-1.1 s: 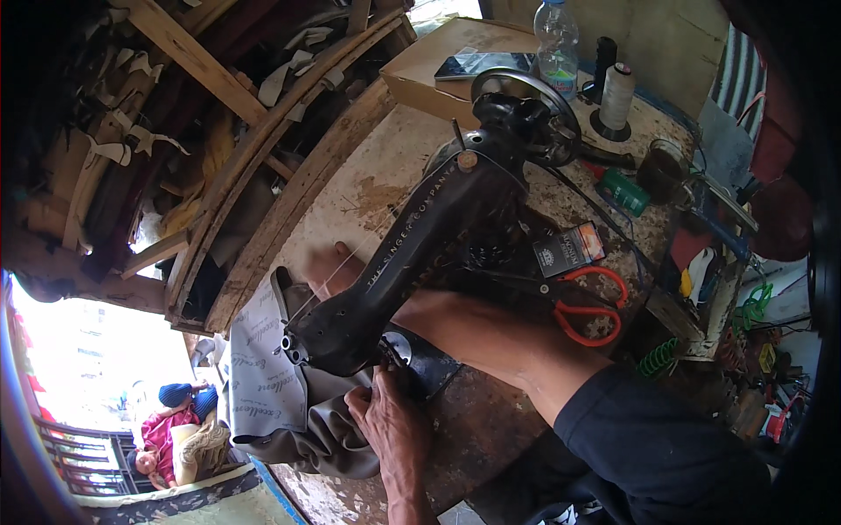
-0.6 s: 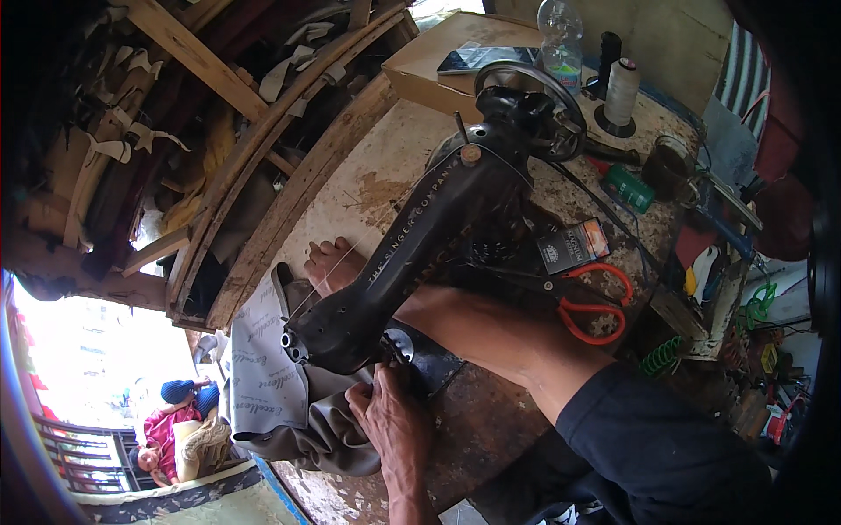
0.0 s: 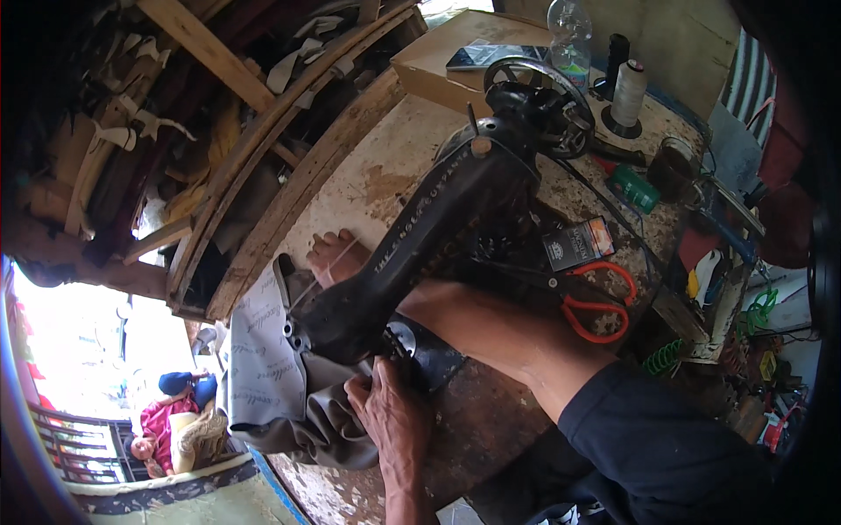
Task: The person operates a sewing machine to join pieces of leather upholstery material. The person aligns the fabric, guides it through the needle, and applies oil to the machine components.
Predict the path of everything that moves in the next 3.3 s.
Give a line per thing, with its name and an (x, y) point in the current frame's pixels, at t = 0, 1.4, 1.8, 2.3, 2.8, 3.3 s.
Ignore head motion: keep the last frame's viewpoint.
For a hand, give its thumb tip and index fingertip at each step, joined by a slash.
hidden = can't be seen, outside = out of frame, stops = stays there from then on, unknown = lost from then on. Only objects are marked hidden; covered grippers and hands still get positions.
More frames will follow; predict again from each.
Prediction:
sewing machine handwheel: (540, 108) (536, 92) (534, 94) (532, 93) (538, 108) (538, 108)
left hand: (398, 378)/(393, 361) (389, 391)/(382, 376) (396, 381)/(391, 372) (396, 379)/(390, 369) (395, 383)/(389, 369) (402, 393)/(395, 391)
right hand: (315, 275)/(317, 261) (505, 27)/(523, 52) (507, 39)/(531, 55) (527, 51)/(539, 70) (470, 356)/(457, 334) (447, 400)/(436, 387)

